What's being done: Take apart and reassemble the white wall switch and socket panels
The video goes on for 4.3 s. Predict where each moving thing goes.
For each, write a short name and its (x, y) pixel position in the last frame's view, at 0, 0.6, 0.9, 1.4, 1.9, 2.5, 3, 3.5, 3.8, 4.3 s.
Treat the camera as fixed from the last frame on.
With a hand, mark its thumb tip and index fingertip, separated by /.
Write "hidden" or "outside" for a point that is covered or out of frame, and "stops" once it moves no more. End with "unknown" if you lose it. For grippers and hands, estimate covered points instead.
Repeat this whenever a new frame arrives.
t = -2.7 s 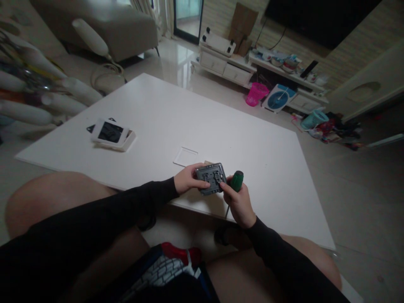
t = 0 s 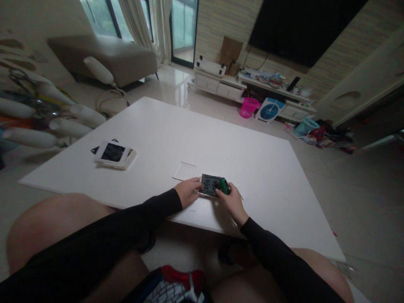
left hand: (198, 194)/(201, 193) (199, 196)/(202, 192) (200, 197)/(202, 192) (199, 197)/(202, 191) (198, 197)/(205, 182) stops

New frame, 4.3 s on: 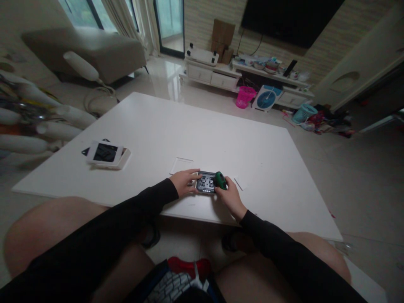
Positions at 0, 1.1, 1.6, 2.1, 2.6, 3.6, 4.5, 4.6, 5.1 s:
green-handled screwdriver: (222, 183) (230, 178) (228, 179) (226, 178) (225, 178) (200, 188) (197, 185) (191, 173) (182, 160)
small metal screw: hidden (221, 185) (220, 187) (221, 191) (220, 189) hidden (213, 191) (219, 185) (222, 180)
left hand: (197, 191)/(203, 176) (186, 187)/(187, 184) (187, 185)/(188, 184) (186, 186)/(186, 186) (187, 181)/(187, 183) (209, 197)/(208, 193) (202, 191)/(204, 185) (195, 176)/(198, 172) (187, 161)/(186, 159)
right hand: (217, 188)/(217, 183) (224, 180)/(226, 177) (224, 184)/(223, 175) (224, 188)/(224, 175) (222, 186)/(227, 175) (210, 197)/(206, 193) (214, 189)/(214, 190) (219, 183)/(219, 185) (223, 181)/(223, 182)

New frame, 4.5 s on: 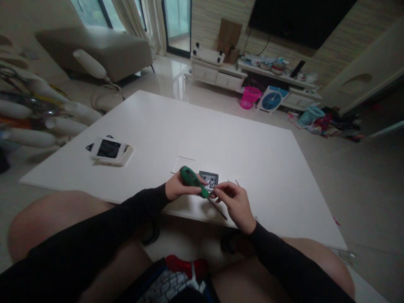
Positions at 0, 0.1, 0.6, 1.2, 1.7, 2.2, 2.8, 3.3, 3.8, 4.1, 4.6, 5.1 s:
green-handled screwdriver: (197, 185) (191, 172) (182, 159) (184, 160) (184, 162) (184, 164) (185, 164) (186, 167) (182, 161) (180, 158) stops
dark square switch module: (209, 181) (209, 181) (209, 181) (209, 181) (209, 181) (209, 181) (209, 181) (209, 181) (209, 181) (209, 181) (208, 183) (199, 186)
white switch mounting box: (205, 186) (205, 186) (205, 186) (205, 186) (205, 186) (205, 186) (205, 186) (205, 186) (205, 186) (205, 186) (205, 186) (197, 190)
small metal screw: (213, 192) (219, 185) (222, 181) (220, 182) (219, 183) (216, 186) (214, 190) (212, 189) (212, 188) hidden hidden hidden
left hand: (201, 191)/(204, 185) (195, 176)/(198, 172) (188, 160)/(187, 158) (190, 163)/(189, 160) (194, 168)/(190, 162) (194, 169)/(189, 163) (193, 169)/(189, 162) (196, 171)/(192, 166) (192, 168)/(188, 161) (189, 163)/(184, 156) (188, 162)/(181, 156) (189, 165)/(183, 161)
right hand: (213, 189)/(214, 190) (219, 184)/(220, 186) (223, 181)/(224, 183) (219, 184)/(221, 185) (219, 184)/(222, 185) (215, 187)/(219, 186) (211, 190)/(215, 191) (210, 191)/(214, 191) (208, 200)/(213, 188) (216, 196)/(218, 185) (207, 198)/(213, 173) (198, 201)/(206, 177)

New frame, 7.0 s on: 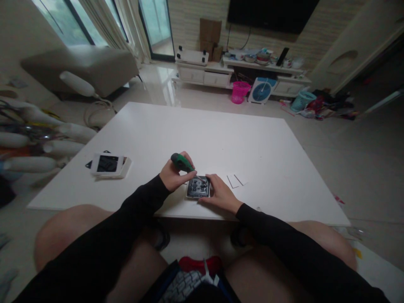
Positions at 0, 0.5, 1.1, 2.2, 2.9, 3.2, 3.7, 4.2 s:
green-handled screwdriver: (185, 166) (187, 166) (192, 168) (202, 165) (206, 163) (203, 164) (209, 167) (204, 167)
left hand: (198, 173)/(193, 169) (201, 175)/(195, 169) (202, 177)/(198, 169) (209, 177)/(209, 163) (211, 173)/(212, 161) (212, 173)/(209, 168) (210, 176)/(215, 170) (212, 175)/(210, 165)

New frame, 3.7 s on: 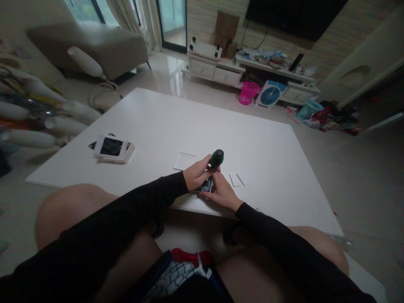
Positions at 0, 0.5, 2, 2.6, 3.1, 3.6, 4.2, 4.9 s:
left hand: (216, 171)/(221, 165) (217, 170)/(217, 161) (219, 175)/(214, 165) (218, 175)/(213, 163) (217, 171)/(214, 166) (213, 167)/(215, 160) stops
right hand: (200, 194)/(205, 170) (200, 194)/(205, 171) (200, 193)/(205, 173) (200, 193)/(204, 171) (200, 193)/(204, 172) (200, 193)/(205, 174) (200, 191)/(207, 174) (200, 191)/(208, 177)

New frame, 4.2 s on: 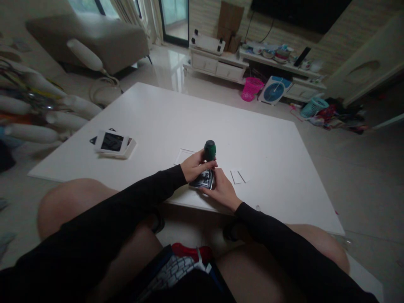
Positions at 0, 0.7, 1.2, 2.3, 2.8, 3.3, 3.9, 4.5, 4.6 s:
green-handled screwdriver: (210, 155) (215, 156) (210, 159) (221, 160) (219, 164) (212, 160) (214, 157) (217, 162) (216, 160)
left hand: (218, 164)/(214, 161) (217, 167)/(216, 159) (221, 170)/(215, 164) (221, 167)/(223, 166) (223, 172)/(220, 166) (222, 169)/(216, 167) (218, 167)/(219, 161) (216, 171)/(221, 168) (216, 169)/(221, 166)

